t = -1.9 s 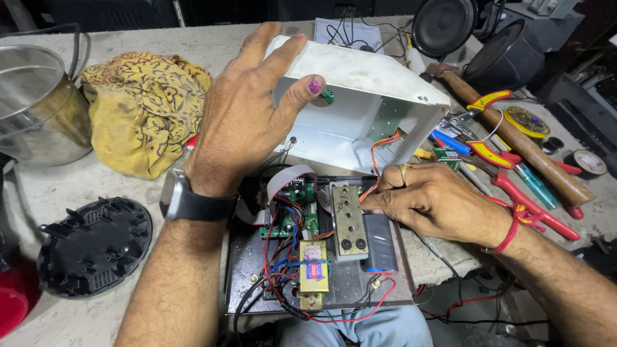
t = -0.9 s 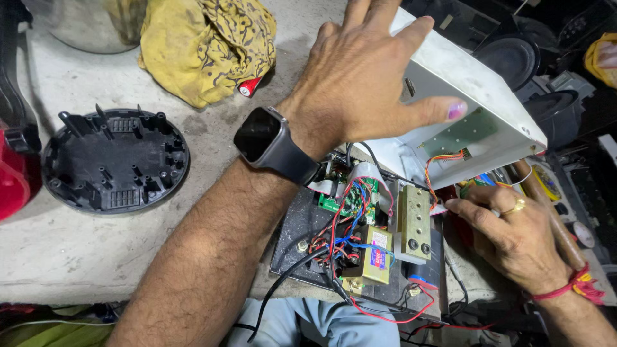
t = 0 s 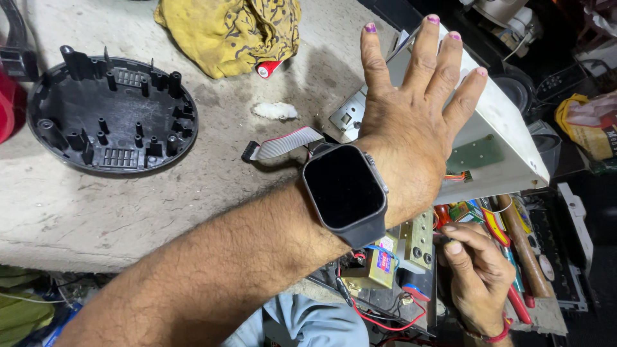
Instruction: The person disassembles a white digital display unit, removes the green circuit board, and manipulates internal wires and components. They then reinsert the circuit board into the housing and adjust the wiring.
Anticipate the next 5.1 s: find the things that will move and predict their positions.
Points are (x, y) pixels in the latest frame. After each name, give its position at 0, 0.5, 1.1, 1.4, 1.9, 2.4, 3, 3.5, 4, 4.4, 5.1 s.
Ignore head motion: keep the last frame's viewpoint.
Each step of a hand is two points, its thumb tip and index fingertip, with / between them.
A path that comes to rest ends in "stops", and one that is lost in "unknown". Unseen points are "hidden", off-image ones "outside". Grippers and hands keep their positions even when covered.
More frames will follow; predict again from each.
white metal housing: (487, 135) (488, 134) (500, 129) (499, 143) (475, 142) (469, 139) (493, 129) (480, 124) (443, 126) (429, 153) (446, 128)
green digit display board: (407, 110) (407, 110) (407, 110) (407, 110) (407, 110) (407, 110) (407, 110) (407, 110) (407, 110) (407, 110) (508, 82)
left hand: (414, 171)/(478, 65) (413, 212)/(475, 65) (404, 196)/(493, 64) (444, 136)/(480, 36) (424, 122)/(470, 21) (382, 91)/(436, 23) (381, 105)/(404, 38) (374, 115)/(382, 65) (322, 117)/(350, 61) (310, 137)/(342, 88) (326, 127)/(347, 76)
right hand: (450, 246)/(449, 231) (497, 258)/(478, 247) (495, 243)/(493, 243) (518, 243)/(539, 245) (472, 240)/(515, 199) (467, 215)/(463, 212) (552, 194)/(548, 181) (568, 228)/(563, 220) (489, 138)/(486, 130) (445, 123)/(444, 115) (419, 115)/(427, 105)

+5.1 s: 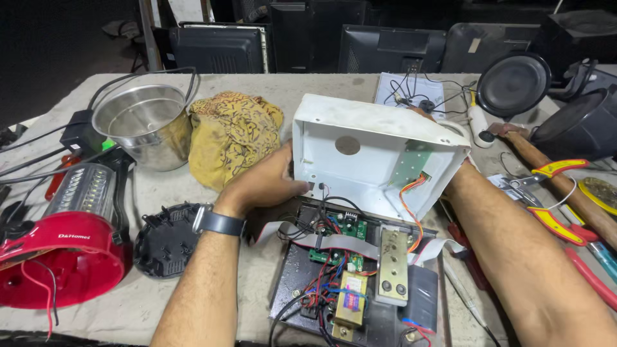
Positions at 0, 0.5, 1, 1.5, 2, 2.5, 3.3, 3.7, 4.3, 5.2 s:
white metal housing: (376, 154) (370, 152) (365, 168) stops
green digit display board: (435, 85) (507, 11) (364, 59) (379, 66) (360, 82) (339, 103) (340, 104) (343, 94) (328, 112) (328, 121)
grey ribbon cable with black connector: (270, 229) (270, 229) (270, 229) (264, 207) (299, 195) (295, 199) (290, 206) (287, 199) (310, 194) (314, 190)
left hand: (305, 186)/(309, 143) (309, 187)/(305, 152) (254, 197)/(248, 159) (235, 235)/(231, 210) (316, 164)/(316, 147) (315, 154)/(322, 133) (298, 152)/(294, 140) (296, 167)/(309, 135) (315, 160)/(314, 139) (306, 159)/(313, 139)
right hand: (406, 132)/(412, 120) (490, 8)/(503, 19) (353, 73)/(362, 65) (373, 72)/(374, 69) (363, 95)/(353, 77) (353, 130)/(332, 101) (355, 129)/(338, 102) (354, 122)/(348, 99) (344, 141)/(331, 109) (344, 146)/(332, 120)

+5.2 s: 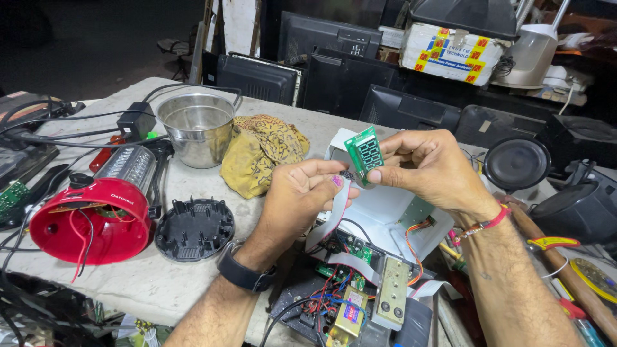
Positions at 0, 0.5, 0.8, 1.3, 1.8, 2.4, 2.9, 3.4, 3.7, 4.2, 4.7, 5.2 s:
green digit display board: (365, 154) (370, 151) (365, 153) (362, 154) (362, 151) (356, 159) (356, 149) (352, 154) (344, 154) (346, 154) (354, 155) (362, 157)
grey ribbon cable with black connector: (335, 212) (333, 207) (334, 202) (337, 193) (339, 184) (340, 192) (341, 200) (335, 208) (334, 204) (338, 204) hidden hidden
left hand: (338, 181)/(346, 167) (337, 180)/(338, 166) (341, 177)/(340, 168) (343, 178)/(340, 169) (349, 186)/(345, 161) (347, 183)/(350, 171) (350, 180)/(352, 167) (355, 178)/(356, 172) (352, 176)/(352, 171) (351, 177)/(353, 173) (356, 175)/(358, 166) (351, 180)/(353, 169)
right hand: (374, 176)/(367, 155) (375, 174)/(371, 155) (373, 176)/(371, 157) (371, 177)/(370, 158) (367, 175)/(368, 157) (366, 182)/(366, 164) (368, 177)/(368, 159) (389, 155)/(372, 157) (441, 128)/(388, 145) (423, 133)/(385, 137) (369, 184)/(357, 154) (360, 180)/(370, 168)

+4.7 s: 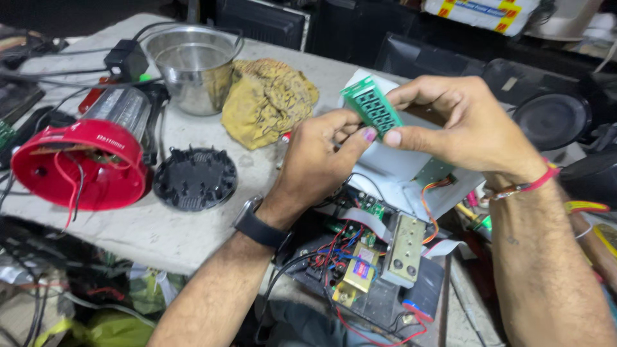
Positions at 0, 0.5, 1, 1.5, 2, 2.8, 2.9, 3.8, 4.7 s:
green digit display board: (372, 108) (381, 111) (384, 107) (387, 105) (416, 86) (399, 131) (399, 128) (386, 127) (375, 128)
grey ribbon cable with black connector: hidden hidden hidden hidden (315, 209) (334, 167) (335, 165) (333, 165) (319, 212)
left hand: (372, 132)/(375, 121) (367, 138)/(368, 125) (370, 138)/(369, 124) (375, 141)/(374, 129) (348, 144)/(347, 138) (352, 135)/(359, 125) (353, 133)/(359, 130) (354, 134)/(362, 131) (356, 141)/(357, 137)
right hand: (387, 142)/(376, 106) (377, 138)/(388, 125) (384, 135)/(390, 122) (391, 133)/(384, 115) (413, 112)/(410, 100) (399, 133)/(394, 102) (397, 130)/(394, 91) (386, 132)/(381, 104) (379, 142)/(382, 128)

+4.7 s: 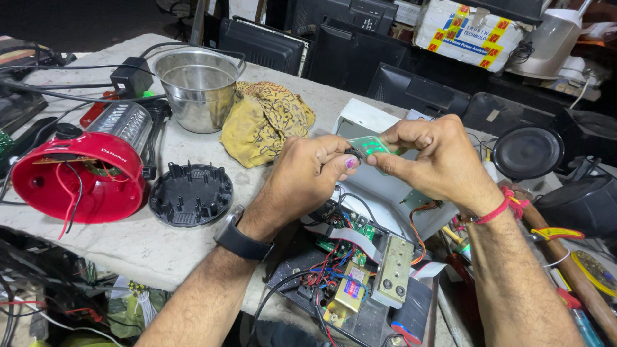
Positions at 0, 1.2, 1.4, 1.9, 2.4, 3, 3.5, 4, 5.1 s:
white metal housing: (390, 185) (390, 185) (390, 185) (390, 185) (390, 185) (392, 182) (403, 173) (407, 172) (409, 171)
green digit display board: (371, 148) (363, 178) (361, 178) (355, 175) (354, 171) (346, 170) (344, 161) (354, 151) (365, 150)
grey ribbon cable with black connector: (316, 227) (310, 220) (314, 217) (310, 217) (312, 219) (309, 218) (305, 216) (327, 158) (326, 162)
left hand: (353, 159)/(353, 156) (339, 164)/(347, 151) (344, 161)/(355, 153) (335, 157)/(348, 150) (328, 158)/(346, 144) (326, 156)/(340, 142) (331, 157)/(339, 142) (344, 155)/(337, 146) (341, 155)/(345, 138)
right hand: (374, 161)/(377, 149) (393, 155)/(378, 123) (389, 160)/(376, 129) (384, 154)/(374, 128) (374, 151)/(375, 128) (378, 136)/(385, 128) (360, 183)/(370, 154) (366, 168)/(371, 162) (362, 160)/(366, 142)

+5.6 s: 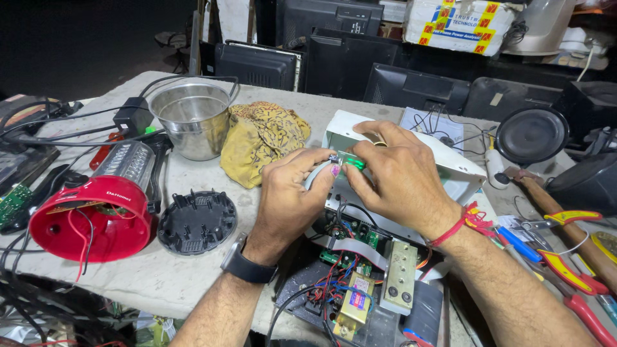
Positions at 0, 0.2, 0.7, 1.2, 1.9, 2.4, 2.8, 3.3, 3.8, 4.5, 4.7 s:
white metal housing: (400, 173) (403, 174) (402, 173) (403, 173) (403, 173) (410, 168) (427, 174) (429, 176) (420, 167) (404, 171) (400, 169)
green digit display board: (352, 161) (353, 162) (349, 164) (354, 165) (355, 164) (335, 173) (324, 179) (327, 183) (329, 170) (354, 163) (353, 158)
grey ribbon cable with black connector: (315, 174) (321, 173) (318, 175) (332, 176) (331, 179) (300, 210) (306, 200) (309, 201) (294, 209) (313, 233) (316, 236)
left hand: (332, 166)/(331, 152) (341, 169)/(334, 149) (335, 166)/(331, 148) (341, 170)/(334, 150) (343, 169)/(335, 152) (317, 156)/(325, 149) (320, 161)/(330, 155) (324, 166)/(333, 159) (314, 167)/(313, 156) (348, 165)/(340, 155) (343, 162)/(340, 155)
right hand: (349, 169)/(357, 155) (349, 168)/(360, 156) (349, 178)/(352, 154) (354, 177)/(357, 159) (355, 175)/(358, 159) (329, 212)/(339, 159) (331, 236)/(360, 176) (336, 243)/(365, 183) (352, 187)/(357, 151) (367, 149)/(374, 140) (369, 144)/(379, 133)

